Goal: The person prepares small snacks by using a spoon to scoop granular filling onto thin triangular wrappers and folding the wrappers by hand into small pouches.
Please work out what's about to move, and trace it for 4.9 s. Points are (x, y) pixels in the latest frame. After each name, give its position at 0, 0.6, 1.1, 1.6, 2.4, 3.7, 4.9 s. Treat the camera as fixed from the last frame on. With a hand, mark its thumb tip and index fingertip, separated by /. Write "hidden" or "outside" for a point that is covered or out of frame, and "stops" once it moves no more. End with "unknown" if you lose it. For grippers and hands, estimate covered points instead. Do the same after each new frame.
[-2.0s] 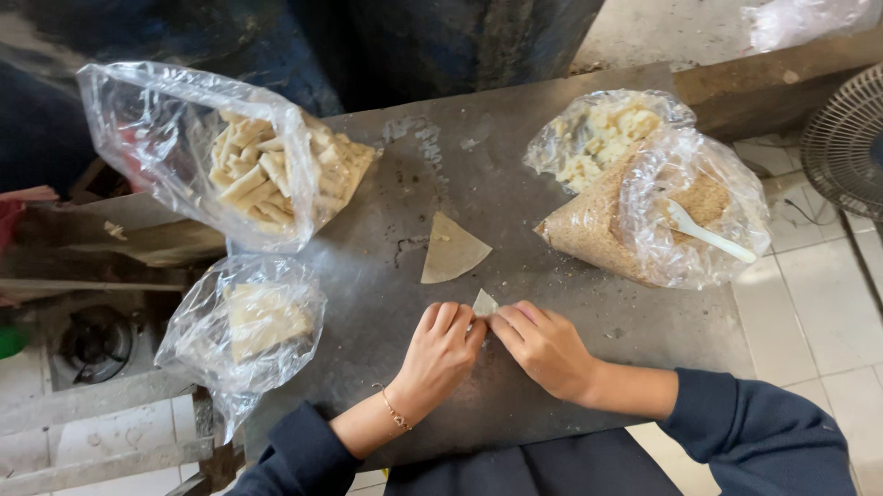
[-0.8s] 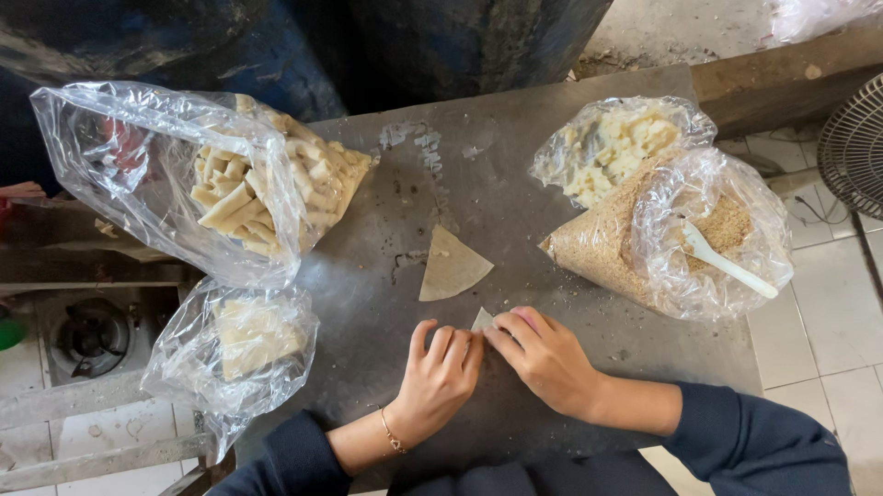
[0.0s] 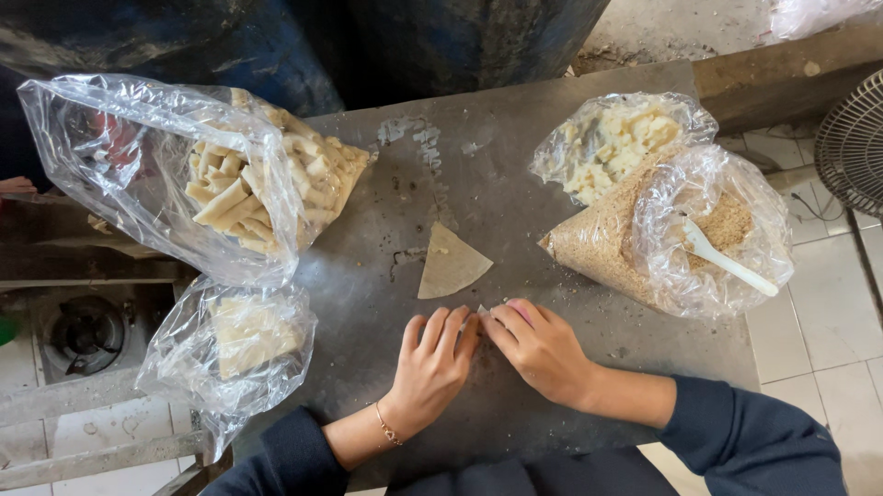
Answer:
white plastic spoon: (727, 262) (727, 262) (727, 262) (727, 262) (727, 262) (731, 271) (737, 295)
thin triangular wrapper: (450, 263) (450, 263) (450, 263) (450, 263) (450, 263) (479, 304) (478, 328)
left hand: (468, 342)/(469, 314) (468, 335)/(465, 305) (461, 343)/(466, 308) (469, 318)/(473, 288) (326, 293)/(311, 277) (458, 344)/(460, 335) (437, 368)/(448, 361)
right hand: (503, 339)/(487, 314) (489, 333)/(482, 310) (496, 328)/(483, 307) (523, 294)/(525, 271) (645, 347)/(643, 349) (754, 280)/(760, 272) (769, 335)/(768, 323)

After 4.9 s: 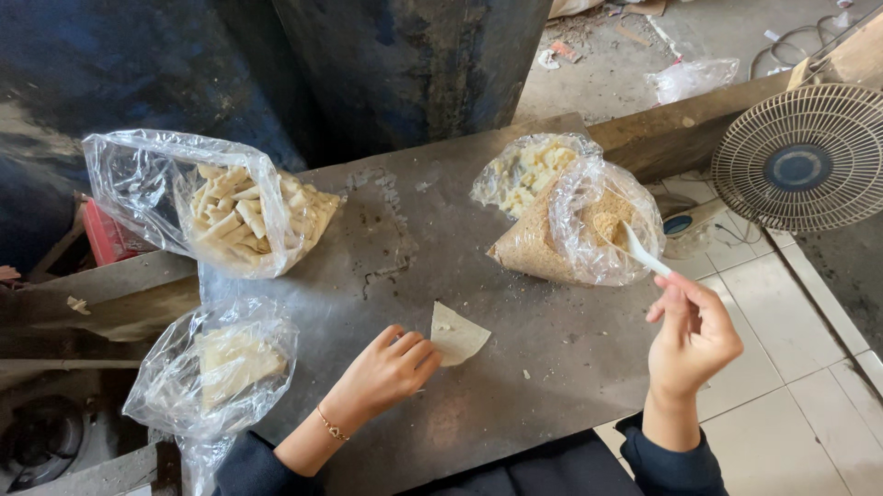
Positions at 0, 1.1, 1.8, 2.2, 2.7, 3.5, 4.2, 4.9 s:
white plastic spoon: (646, 256) (487, 353) (637, 241) (633, 233) stops
left hand: (421, 367)/(430, 357) (428, 369)/(429, 366) (447, 370)/(452, 356) (448, 372)/(453, 359) (451, 373)/(455, 356) (445, 358)/(444, 352) (453, 352)/(451, 339) (450, 348)/(452, 335)
right hand: (676, 283)/(673, 274) (522, 381)/(510, 372) (673, 264)/(672, 249) (598, 310)/(590, 301) (488, 358)/(467, 342) (468, 359)/(463, 347) (465, 340)/(468, 329) (465, 349)/(464, 335)

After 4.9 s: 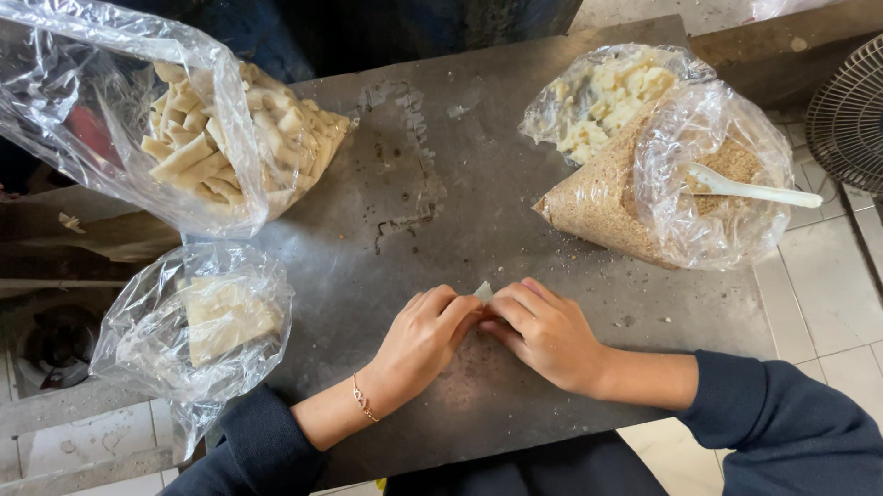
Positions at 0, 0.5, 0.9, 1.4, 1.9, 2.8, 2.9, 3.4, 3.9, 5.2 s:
thin triangular wrapper: (483, 296) (486, 295) (488, 296) (486, 296) (489, 296) (490, 294) (489, 291) (492, 281) (489, 270) hidden
left hand: (472, 322)/(475, 308) (467, 324)/(472, 311) (464, 327)/(477, 299) (462, 328)/(477, 305) (465, 316)/(483, 291) (470, 304)/(484, 279) (472, 305)/(484, 276) (476, 303)/(487, 269) (473, 291)/(476, 273) (221, 287)/(214, 264)
right hand: (490, 325)/(491, 309) (494, 314)/(494, 303) (498, 318)/(495, 306) (494, 314)/(495, 300) (496, 312)/(500, 299) (497, 305)/(499, 290) (497, 303)/(501, 288) (501, 295)/(498, 274) (516, 328)/(497, 276) (502, 326)/(482, 289)

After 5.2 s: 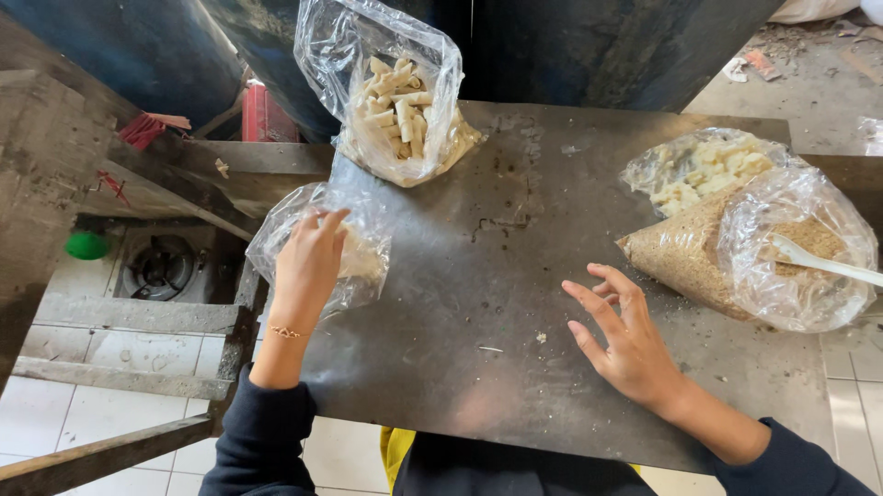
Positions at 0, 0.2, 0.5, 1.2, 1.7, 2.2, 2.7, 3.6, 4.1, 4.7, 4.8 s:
stack of triangular wrappers: hidden hidden (350, 266) (498, 364) (531, 324) (531, 330) (548, 334) (539, 321) (526, 328) (533, 316) (538, 318)
thin triangular wrapper: hidden hidden hidden hidden hidden hidden (629, 249) (556, 232) stops
thin triangular wrapper: hidden hidden hidden hidden hidden hidden hidden hidden (587, 295) (569, 254) (568, 251)
left hand: (347, 236)/(346, 217) (348, 254)/(346, 227) (340, 261)/(342, 247) (505, 359)/(531, 364) (516, 348)/(521, 307) (540, 306)/(537, 297) (540, 354)/(545, 322) (523, 351)/(530, 326) (529, 313)/(523, 281) (505, 353)/(514, 336) (519, 361)/(520, 348)
right hand: (572, 329)/(566, 288) (572, 328)/(567, 288) (570, 329)/(565, 289) (571, 324)/(568, 279) (565, 336)/(553, 308) (586, 317)/(585, 312) (632, 276)/(637, 268) (582, 354)/(567, 342) (582, 300)/(582, 297) (572, 279)/(569, 265) (565, 278)/(566, 265)

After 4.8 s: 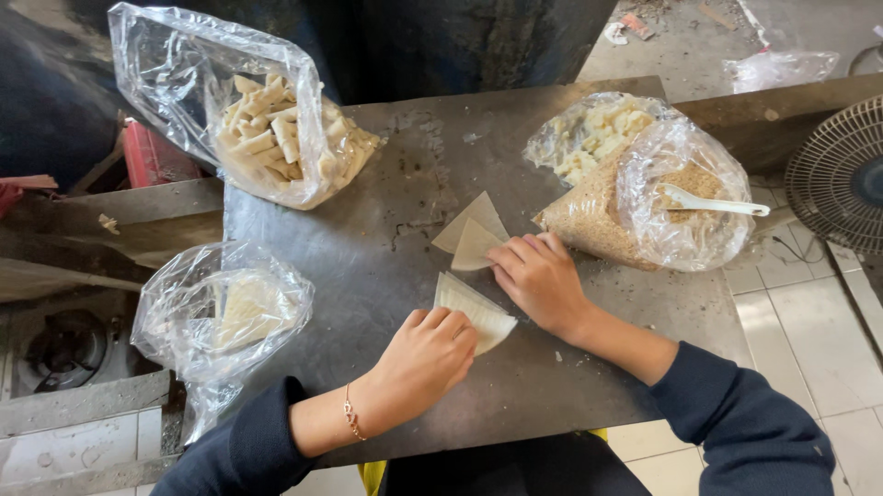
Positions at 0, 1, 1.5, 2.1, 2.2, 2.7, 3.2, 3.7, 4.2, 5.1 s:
stack of triangular wrappers: (476, 313) (480, 324) (493, 351) (495, 357) (498, 358) (500, 359) (481, 333) (447, 326) (448, 334) (438, 312)
thin triangular wrapper: hidden hidden (488, 297) (496, 251) (491, 261) (485, 281) (481, 270) stops
thin triangular wrapper: hidden hidden hidden hidden hidden hidden (500, 313) (487, 297) (483, 308) (490, 287)
left hand: (466, 359)/(464, 346) (483, 383)/(475, 343) (487, 382)/(474, 377) (487, 389)/(477, 381) (489, 390)/(479, 380) (488, 387)/(477, 381) (482, 350)/(459, 327) (434, 365)/(434, 358) (449, 385)/(450, 382) (422, 347)/(424, 340)
right hand: (494, 268)/(493, 255) (512, 266)/(511, 254) (514, 305)/(510, 291) (518, 264)/(519, 250) (520, 287)/(513, 271) (518, 320)/(500, 291) (524, 323)/(518, 306) (513, 318)/(506, 303) (518, 348)/(499, 327) (528, 352)/(515, 339)

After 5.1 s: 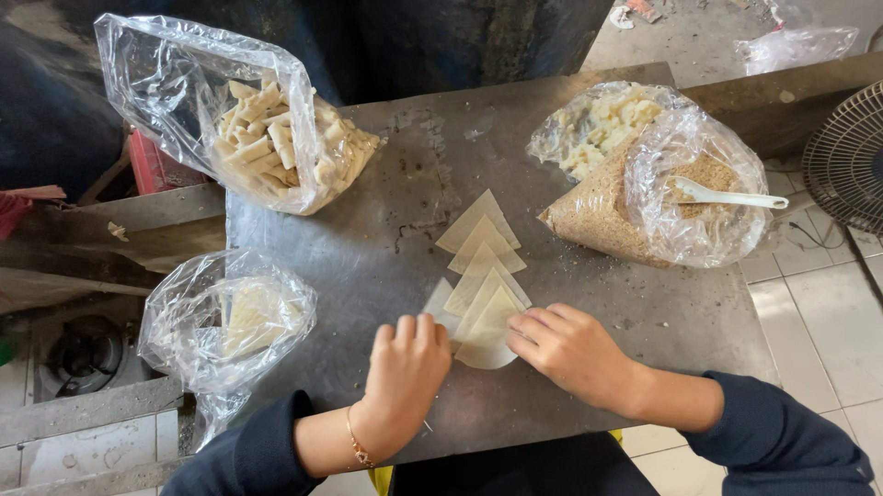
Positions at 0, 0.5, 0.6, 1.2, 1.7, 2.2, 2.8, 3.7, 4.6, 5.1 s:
stack of triangular wrappers: (440, 311) (433, 309) (461, 305) (499, 338) (500, 342) (497, 321) (502, 321) (504, 357) (510, 370) (510, 365)
thin triangular wrapper: (490, 335) (490, 332) (496, 316) stops
left hand: (425, 348)/(426, 341) (413, 328)/(424, 308) (433, 337)/(438, 318) (470, 363)/(484, 345) (467, 365)/(484, 346) (476, 314)/(477, 288) (472, 309)/(471, 301) (456, 384)/(471, 377) (480, 380)/(480, 370) (482, 376)/(479, 375)
right hand: (533, 351)/(520, 337) (538, 357)/(516, 339) (544, 361)/(520, 341) (537, 358)/(522, 341) (536, 368)/(526, 354) (525, 325)/(524, 336) (535, 311)/(530, 313) (568, 296)/(554, 279) (600, 152)/(574, 159) (592, 167)/(576, 172)

